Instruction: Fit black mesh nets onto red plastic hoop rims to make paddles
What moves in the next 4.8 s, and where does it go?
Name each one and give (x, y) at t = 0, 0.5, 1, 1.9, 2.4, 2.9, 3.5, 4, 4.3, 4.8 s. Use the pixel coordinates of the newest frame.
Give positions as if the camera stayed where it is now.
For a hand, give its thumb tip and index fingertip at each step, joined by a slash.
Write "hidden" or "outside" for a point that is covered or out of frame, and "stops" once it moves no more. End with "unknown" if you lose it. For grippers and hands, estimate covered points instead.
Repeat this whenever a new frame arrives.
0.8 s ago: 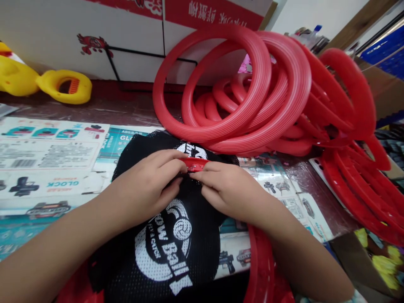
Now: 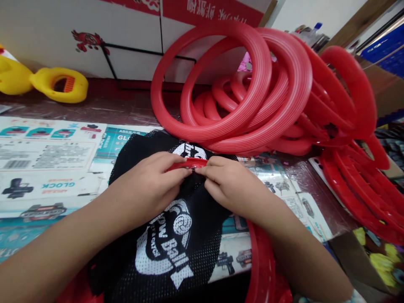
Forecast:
red plastic hoop rim: (193, 164) (186, 166) (183, 168) (190, 163) (189, 164) (187, 166) (194, 160) stops
left hand: (180, 176)/(193, 170) (173, 174)/(181, 160) (166, 178)/(172, 165) (179, 175)/(191, 170) (178, 176)/(190, 169) (163, 178)/(167, 172) (168, 179)/(184, 169) (168, 180)/(189, 167) (165, 176)/(186, 162) (174, 177)/(187, 168)
right hand: (204, 175)/(194, 173) (196, 199)/(190, 191) (189, 193)/(192, 188) (205, 170)/(194, 171) (203, 175)/(195, 175) (193, 195)/(196, 196) (205, 170)/(195, 169) (206, 169)/(195, 168) (204, 174)/(193, 171) (199, 175)/(197, 180)

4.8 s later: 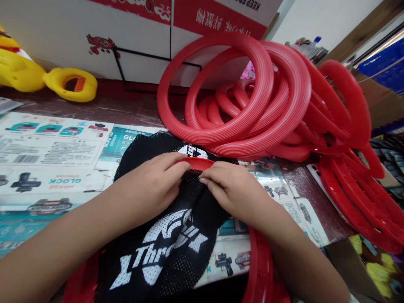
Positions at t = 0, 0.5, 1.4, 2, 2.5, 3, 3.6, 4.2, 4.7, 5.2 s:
black mesh net with white logo: (164, 237) (166, 235) (166, 235) (166, 237) (160, 246) (168, 240) (169, 236) (170, 235) (170, 236) (166, 240)
left hand: (177, 177)/(190, 169) (178, 178)/(196, 169) (180, 178)/(197, 167) (175, 176)/(195, 168) (176, 177)/(187, 161) (180, 180)/(197, 171) (179, 179)/(198, 168) (179, 178)/(197, 167) (178, 178)/(197, 169) (167, 173)/(183, 159)
right hand: (202, 177)/(199, 181) (205, 171)/(201, 175) (208, 167)/(198, 168) (203, 173)/(198, 172) (200, 189)/(197, 192) (211, 171)/(203, 174) (211, 168)/(203, 168) (211, 166)/(201, 168) (211, 168)/(203, 170) (202, 195)/(202, 190)

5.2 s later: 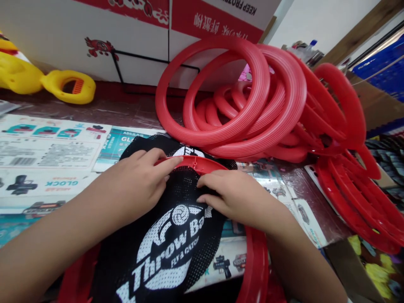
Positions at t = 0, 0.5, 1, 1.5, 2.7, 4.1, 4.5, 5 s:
black mesh net with white logo: (163, 242) (167, 242) (170, 237) (169, 235) (161, 244) (167, 246) (170, 239) (170, 237)
left hand: (165, 174)/(181, 161) (181, 180)/(193, 168) (182, 181)/(192, 168) (182, 179)/(191, 168) (163, 175)/(172, 160) (180, 173)/(190, 171) (178, 174)/(188, 169) (179, 176)/(192, 165)
right hand: (200, 196)/(199, 191) (204, 179)/(197, 181) (207, 167)/(200, 168) (205, 164)/(197, 166) (208, 177)/(207, 182) (202, 177)/(187, 176) (203, 169)/(195, 170) (202, 166)/(196, 170)

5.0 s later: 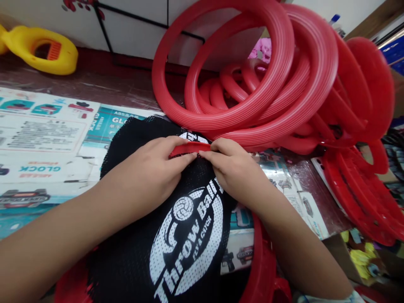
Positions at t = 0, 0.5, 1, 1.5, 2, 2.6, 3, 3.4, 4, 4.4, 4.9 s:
red plastic hoop rim: (192, 148) (192, 156) (196, 151) (195, 149) (194, 151) (192, 156) (202, 151) (195, 150) (197, 150) (194, 158) (197, 157)
black mesh net with white logo: (172, 231) (162, 243) (177, 235) (178, 232) (177, 232) (170, 244) (176, 237) (176, 234) (175, 235) (171, 250) (178, 245)
left hand: (182, 164)/(197, 154) (172, 164)/(176, 149) (177, 168)/(198, 158) (180, 168)/(193, 156) (177, 170)/(196, 157) (174, 166)/(178, 152) (184, 169)/(196, 155) (184, 169)/(197, 158) (185, 170)/(194, 158) (168, 165)/(170, 154) (184, 173)/(197, 162)
right hand: (208, 155)/(201, 158) (198, 183)/(190, 181) (219, 160)/(205, 161) (218, 156)/(206, 156) (212, 159)/(203, 160) (200, 184)/(196, 189) (212, 162)/(201, 165) (210, 159)/(202, 162) (209, 162)/(203, 164) (204, 194)/(197, 189) (216, 162)/(198, 154)

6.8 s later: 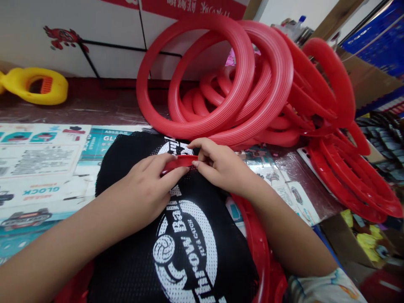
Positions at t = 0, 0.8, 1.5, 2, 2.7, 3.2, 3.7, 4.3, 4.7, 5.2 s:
red plastic hoop rim: (183, 161) (177, 165) (180, 161) (179, 160) (176, 162) (174, 160) (172, 161) (177, 165) (179, 164) (184, 161)
left hand: (164, 183)/(185, 167) (156, 177)/(173, 160) (173, 173)/(180, 170) (170, 175)/(179, 169) (171, 174)/(180, 169) (169, 174)/(180, 166) (170, 175)/(175, 172) (159, 178)/(163, 179) (160, 177)/(163, 177) (172, 177)/(178, 171)
right hand: (199, 162)/(187, 149) (188, 189)/(177, 164) (193, 162)/(181, 159) (190, 158)/(181, 156) (191, 159)/(182, 155) (189, 153)/(179, 150) (189, 154)/(180, 150) (192, 189)/(189, 180) (198, 181)/(204, 189) (175, 215)/(178, 170)

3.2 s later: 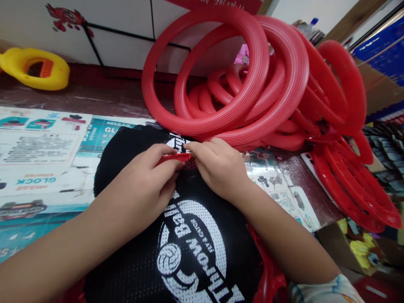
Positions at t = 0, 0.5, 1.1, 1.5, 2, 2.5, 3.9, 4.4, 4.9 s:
red plastic hoop rim: (179, 157) (176, 158) (181, 163) (184, 162) (189, 159) (189, 160) (185, 158) (190, 160) (188, 159)
left hand: (173, 172)/(185, 164) (174, 173)/(179, 170) (162, 175)/(165, 176) (164, 174)/(166, 174) (176, 175)/(182, 170) (176, 178)/(185, 168) (176, 178)/(186, 166) (170, 179)/(185, 158) (165, 182)/(190, 164)
right hand: (196, 151)/(184, 147) (195, 152)/(185, 147) (196, 189)/(193, 179) (202, 181)/(208, 190) (178, 215)/(182, 168) (200, 170)/(191, 177) (200, 162)/(193, 167) (206, 162)/(195, 158) (206, 159)/(195, 153)

